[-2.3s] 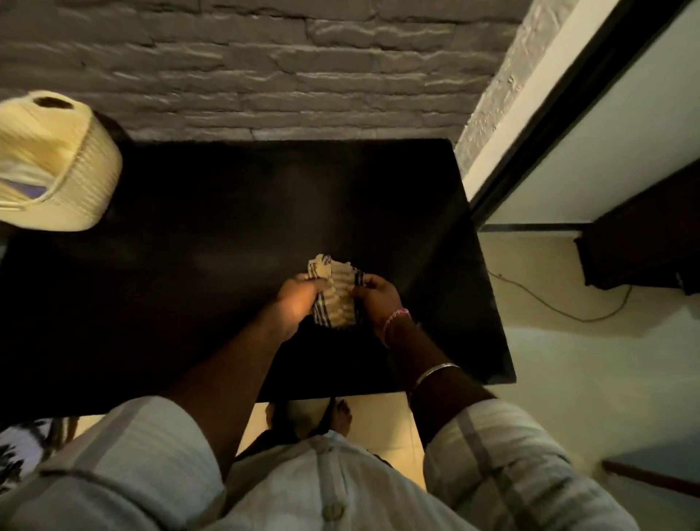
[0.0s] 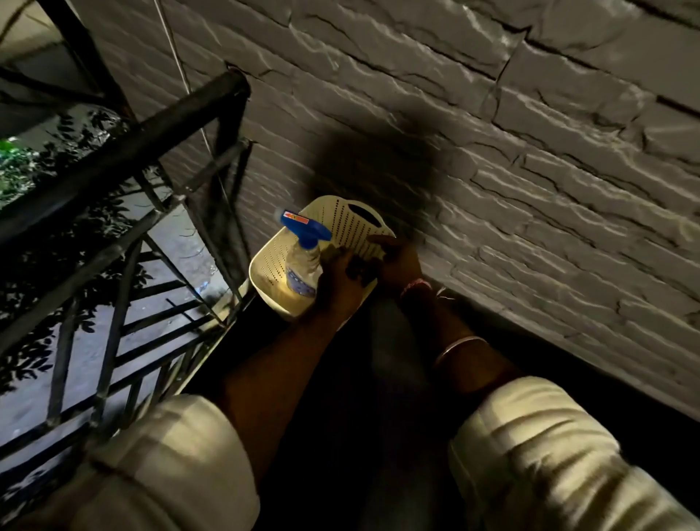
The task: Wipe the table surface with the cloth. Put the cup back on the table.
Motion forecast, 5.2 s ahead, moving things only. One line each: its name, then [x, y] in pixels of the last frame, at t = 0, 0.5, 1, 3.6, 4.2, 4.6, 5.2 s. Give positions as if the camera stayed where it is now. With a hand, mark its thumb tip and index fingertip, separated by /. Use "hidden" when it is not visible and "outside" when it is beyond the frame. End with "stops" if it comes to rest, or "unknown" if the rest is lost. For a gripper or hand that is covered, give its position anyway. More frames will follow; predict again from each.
checked cloth: [362, 266] [341, 273] stops
clear drinking glass: hidden hidden hidden outside outside outside [471, 525]
left hand: [357, 277]/[352, 254] [354, 317]/[360, 292] [315, 515]/[318, 483] outside outside outside [464, 519]/[453, 451]

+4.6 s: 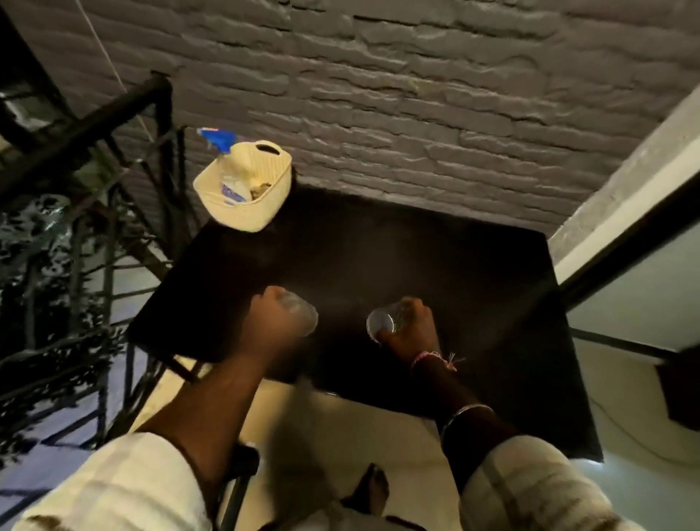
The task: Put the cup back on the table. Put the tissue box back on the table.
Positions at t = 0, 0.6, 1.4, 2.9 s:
clear drinking glass: [296, 313] [334, 259] [337, 253] [331, 256]
clear drinking glass: [387, 322] [411, 280] [407, 271] [412, 273]
left hand: [314, 324]/[288, 295] [343, 262]/[333, 237] [346, 260]/[338, 234] [231, 397]/[225, 396]
right hand: [377, 333]/[399, 307] [400, 287]/[420, 258] [398, 277]/[415, 249] [281, 378]/[281, 381]

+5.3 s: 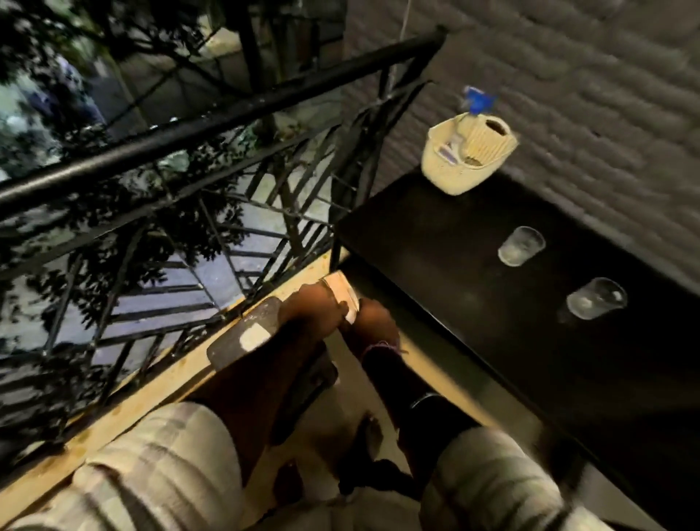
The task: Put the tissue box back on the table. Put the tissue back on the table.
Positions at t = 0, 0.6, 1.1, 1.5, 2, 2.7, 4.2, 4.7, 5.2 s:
wooden tissue holder: [342, 296] [505, 279] [563, 275] [564, 272] [559, 269] [551, 274] stops
white paper tissues: [254, 337] hidden hidden hidden hidden hidden hidden hidden [365, 333]
left hand: [343, 303]/[326, 313] [522, 288]/[500, 289] [578, 275]/[558, 276] [576, 260]/[564, 257] [568, 252]/[559, 255] [565, 259]/[557, 262] unknown
right hand: [338, 309]/[351, 312] [503, 297]/[509, 303] [572, 283]/[568, 293] [570, 278]/[566, 282] [575, 272]/[576, 275] [575, 273]/[577, 277] unknown

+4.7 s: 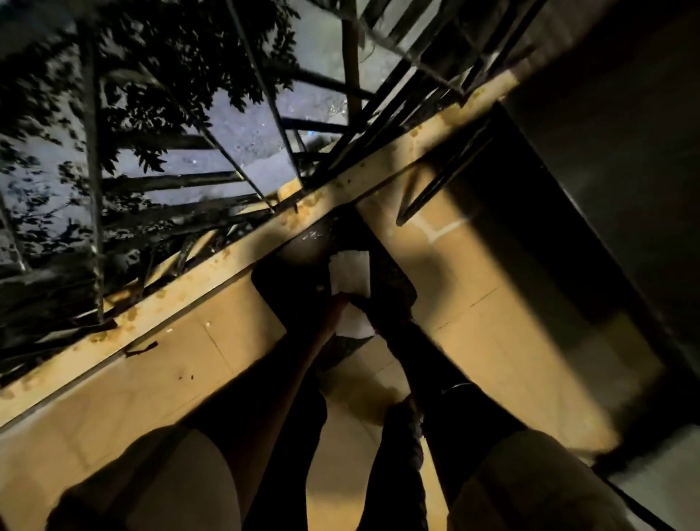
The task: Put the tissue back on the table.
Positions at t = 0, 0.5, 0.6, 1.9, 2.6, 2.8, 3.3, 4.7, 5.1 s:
white paper tissues: hidden [595, 358] [680, 378] outside outside outside outside outside outside

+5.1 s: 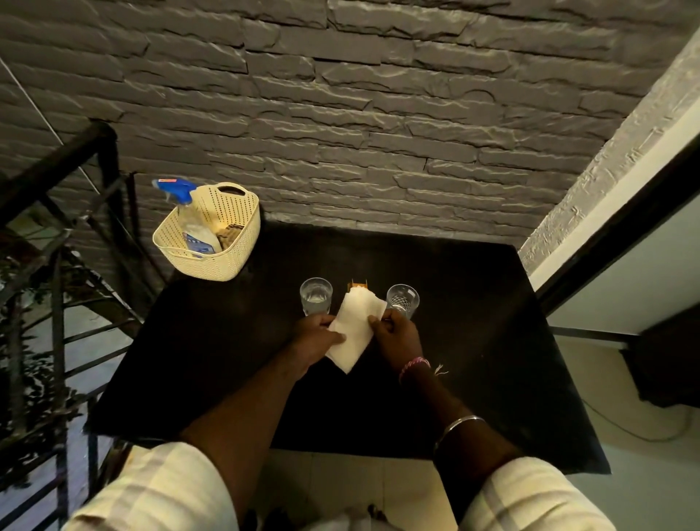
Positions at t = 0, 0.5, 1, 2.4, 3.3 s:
white paper tissues: [354, 327] [347, 337] [337, 328] [358, 275] [361, 286]
left hand: [345, 339]/[337, 323] [338, 330]/[336, 323] [336, 326]/[329, 318] [357, 276]/[358, 285] [352, 289]/[357, 295]
right hand: [372, 316]/[375, 317] [359, 340]/[357, 331] [337, 353]/[341, 333] [362, 286]/[363, 285] [374, 292]/[372, 292]

